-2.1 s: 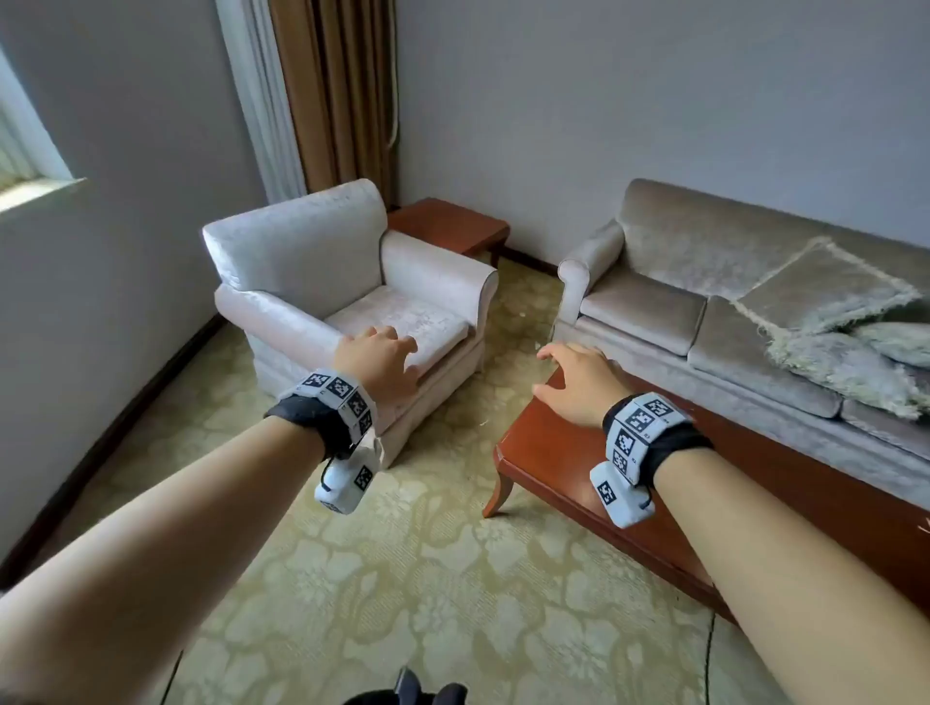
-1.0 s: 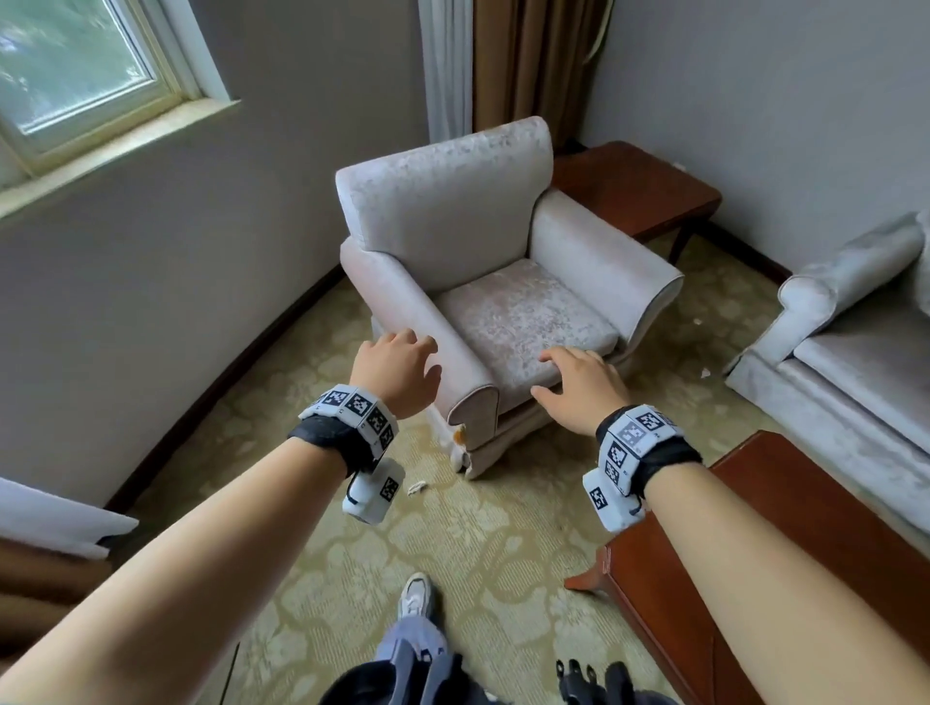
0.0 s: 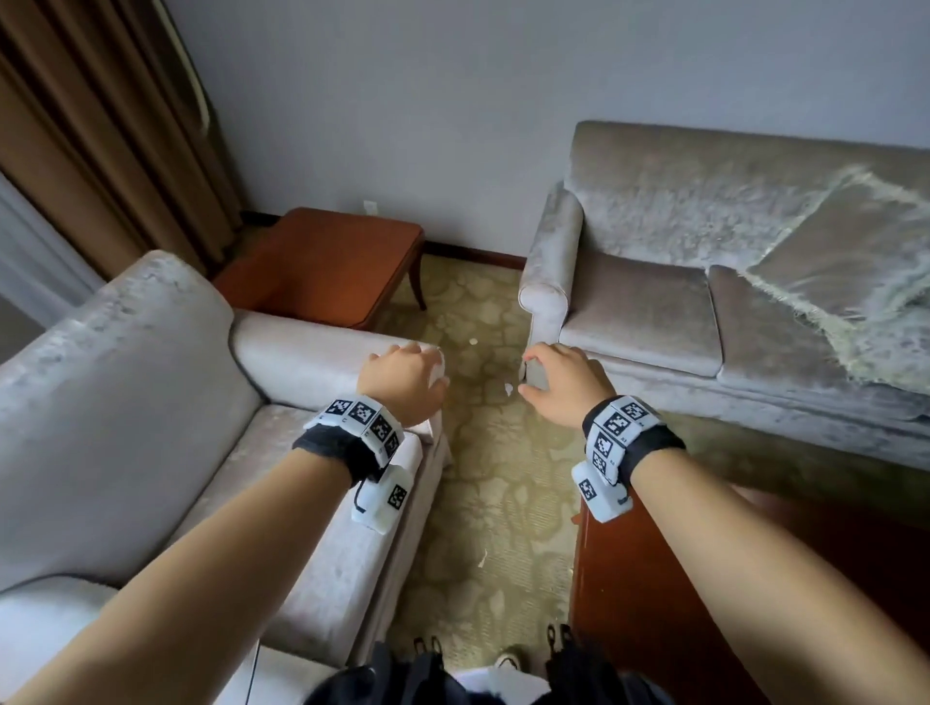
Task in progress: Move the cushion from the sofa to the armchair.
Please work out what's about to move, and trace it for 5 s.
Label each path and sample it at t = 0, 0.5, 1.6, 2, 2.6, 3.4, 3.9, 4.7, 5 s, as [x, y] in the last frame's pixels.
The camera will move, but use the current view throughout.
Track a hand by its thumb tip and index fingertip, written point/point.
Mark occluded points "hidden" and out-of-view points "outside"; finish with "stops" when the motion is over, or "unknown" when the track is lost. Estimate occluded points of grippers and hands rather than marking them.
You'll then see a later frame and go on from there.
taupe velvet fringed cushion: [846, 250] [846, 250] [846, 250] [846, 250] [846, 250] [846, 250] [861, 252] [858, 246] [858, 216]
left hand: [445, 377]/[437, 362] [497, 281]/[493, 275] [677, 154]/[676, 151] [789, 150]/[792, 150] [914, 180]/[915, 181] [845, 218]/[841, 210] [814, 252]/[809, 231] [835, 230]/[823, 215] [832, 208]/[817, 186]
right hand: [522, 385]/[525, 363] [540, 287]/[544, 273] [734, 170]/[746, 163] [838, 164]/[853, 158] outside [924, 251]/outside [888, 266]/[925, 272] [904, 263]/[924, 266] [910, 235]/[920, 229]

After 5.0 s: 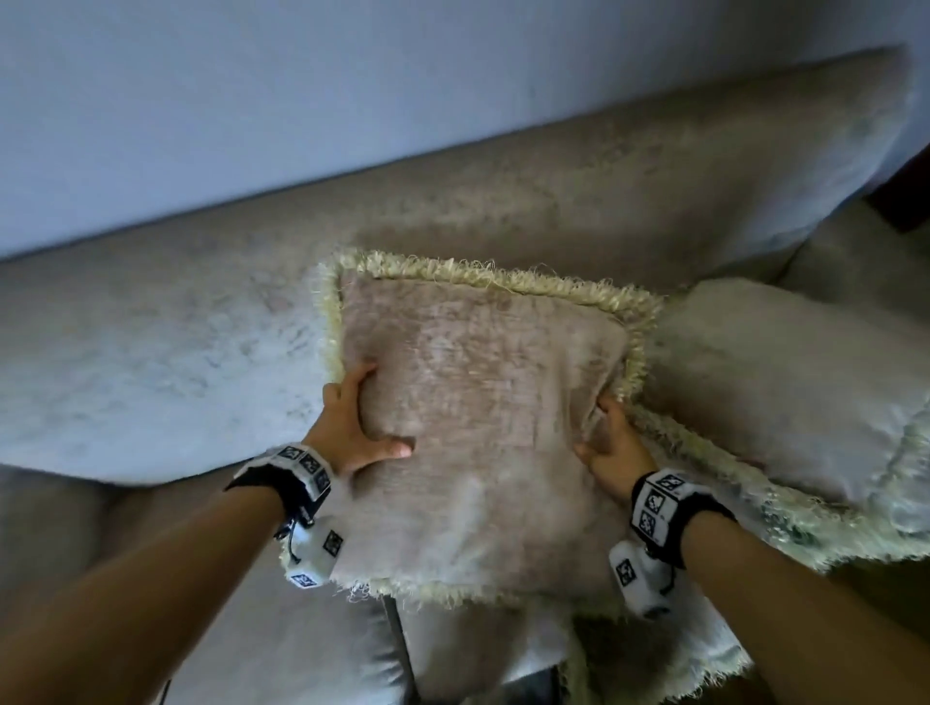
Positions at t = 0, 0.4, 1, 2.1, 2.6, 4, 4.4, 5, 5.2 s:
taupe velvet fringed cushion: [472, 433] [246, 545] outside hidden hidden hidden hidden hidden hidden
left hand: [411, 447]/[373, 363] [133, 650]/[11, 534] unknown
right hand: [577, 443]/[593, 397] [396, 453]/[376, 385] outside unknown

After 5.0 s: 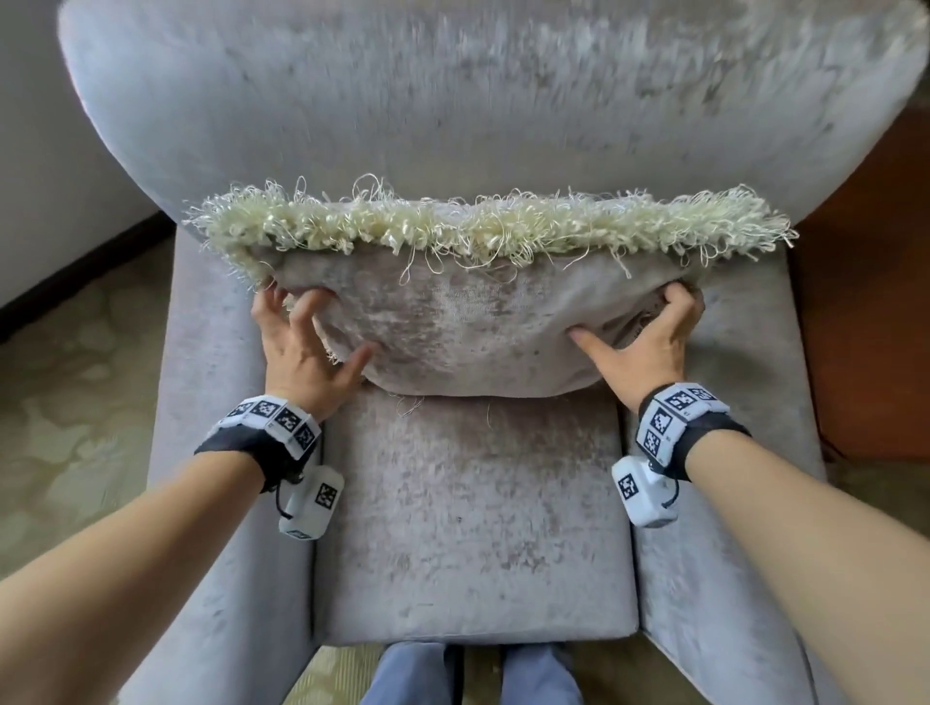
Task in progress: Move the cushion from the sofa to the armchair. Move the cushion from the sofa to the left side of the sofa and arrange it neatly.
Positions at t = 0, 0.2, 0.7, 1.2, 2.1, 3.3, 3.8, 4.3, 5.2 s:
taupe velvet fringed cushion: [487, 302] [478, 294] [482, 306] [523, 396] [523, 396] hidden hidden hidden hidden
left hand: [374, 348]/[324, 296] [363, 331]/[333, 256] [350, 353]/[336, 268] [536, 388]/[542, 304] unknown
right hand: [572, 330]/[655, 289] [572, 305]/[646, 259] [611, 336]/[636, 300] [885, 485]/[888, 422] unknown

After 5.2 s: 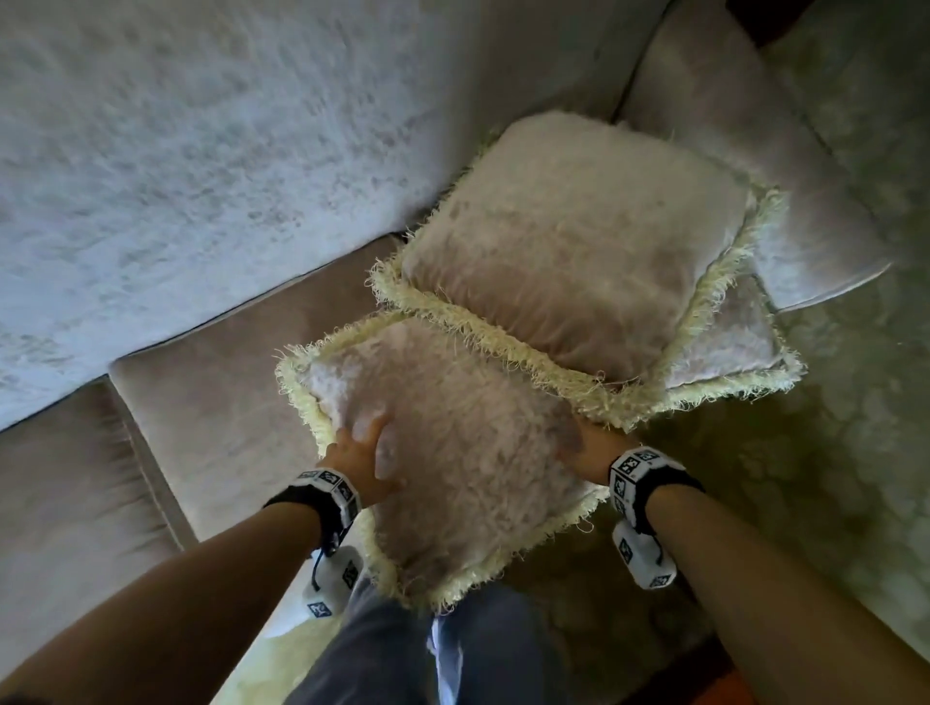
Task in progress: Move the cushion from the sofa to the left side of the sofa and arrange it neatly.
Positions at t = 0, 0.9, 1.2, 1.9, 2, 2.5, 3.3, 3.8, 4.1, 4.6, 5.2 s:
taupe velvet fringed cushion: [458, 443] [451, 435] [422, 440] [322, 482] [321, 484] [313, 493] outside outside outside outside outside
left hand: [411, 482]/[389, 409] [410, 480]/[359, 403] [378, 483]/[343, 403] [249, 566]/[191, 480] [248, 571]/[189, 476] [245, 575]/[190, 481] outside outside outside outside outside
right hand: [549, 435]/[556, 409] [520, 438]/[538, 403] [497, 451]/[498, 385] [405, 496]/[413, 409] [402, 501]/[405, 402] [405, 508]/[405, 407] outside outside outside outside outside

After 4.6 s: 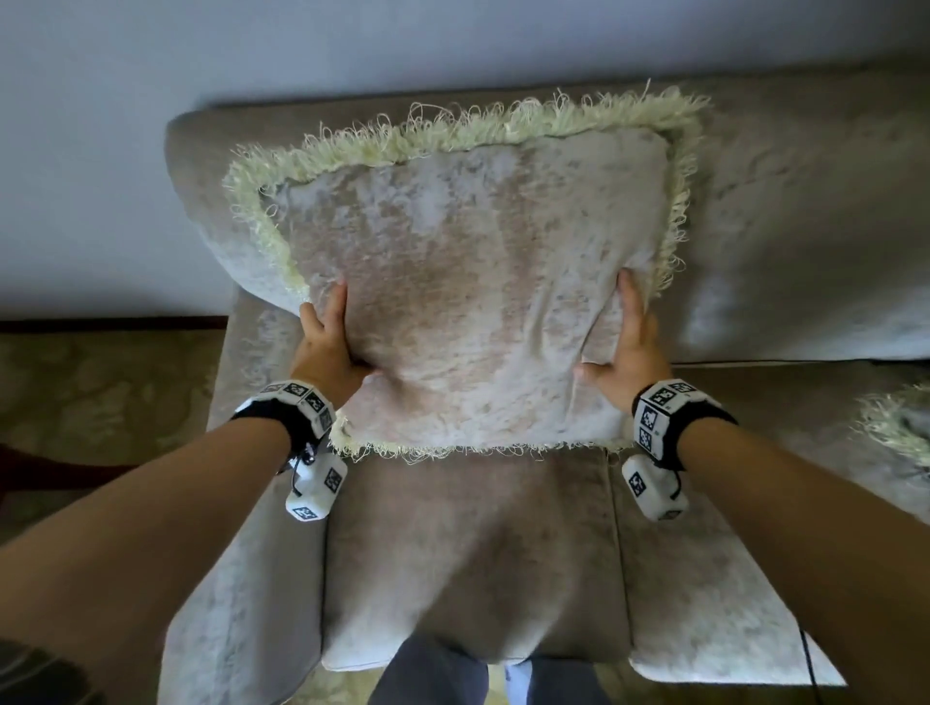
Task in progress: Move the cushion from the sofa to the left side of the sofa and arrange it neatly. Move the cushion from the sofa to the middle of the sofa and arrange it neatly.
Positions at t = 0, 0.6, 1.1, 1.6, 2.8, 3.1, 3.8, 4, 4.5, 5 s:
taupe velvet fringed cushion: [477, 288] [473, 323] [378, 325] stops
taupe velvet fringed cushion: [904, 424] [904, 424] [904, 424] [904, 424] [904, 424] [904, 424] [904, 424] outside outside outside
left hand: [379, 375]/[335, 286] [370, 406]/[344, 343] [362, 411]/[367, 363] [648, 430]/[661, 375] outside outside outside outside outside outside
right hand: [584, 365]/[624, 270] [554, 411]/[578, 343] [614, 437]/[618, 408] [920, 571]/[920, 512] outside outside outside outside outside outside

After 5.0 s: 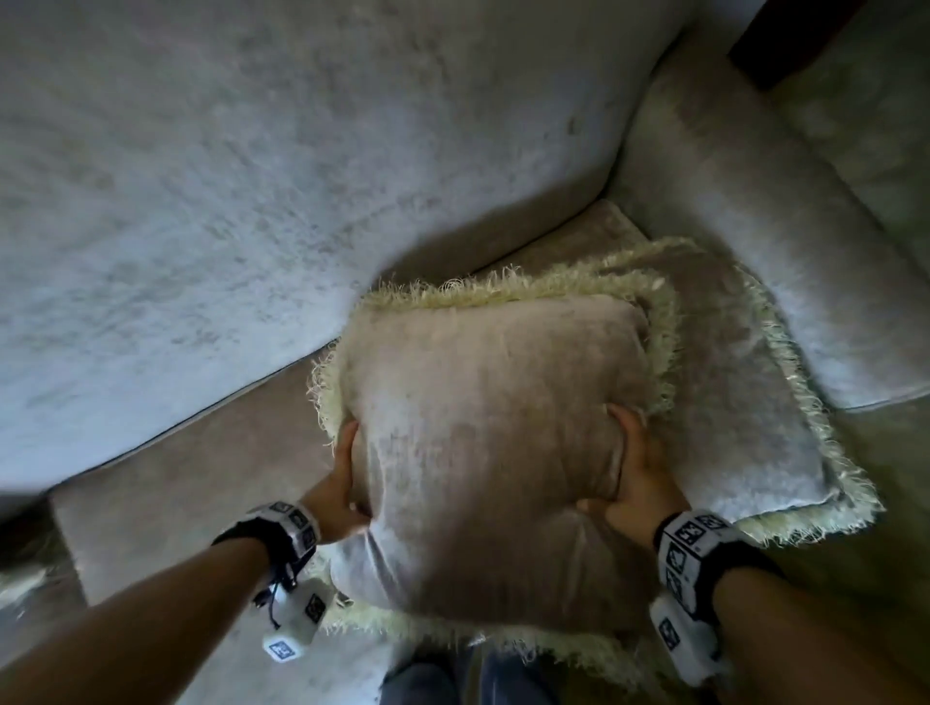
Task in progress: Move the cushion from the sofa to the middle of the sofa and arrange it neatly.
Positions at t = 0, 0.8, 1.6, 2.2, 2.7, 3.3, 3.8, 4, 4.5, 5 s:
taupe velvet fringed cushion: [491, 454] [464, 520] [198, 551] outside [79, 379] [45, 396] [38, 396] [24, 408] [12, 433] [12, 433]
left hand: [372, 524]/[355, 415] [363, 613]/[308, 504] [51, 688]/outside outside [30, 537]/outside [11, 554]/outside [44, 519]/outside [34, 531]/outside [231, 471]/[225, 419] [529, 476]/[507, 403]
right hand: [575, 502]/[612, 399] [522, 540]/[533, 419] [270, 535]/[227, 420] [111, 412]/[16, 287] [236, 388]/[150, 332] [204, 433]/[172, 339] [202, 430]/[145, 343] [221, 427]/[160, 346] [350, 421]/[348, 377] [688, 425]/[688, 368]

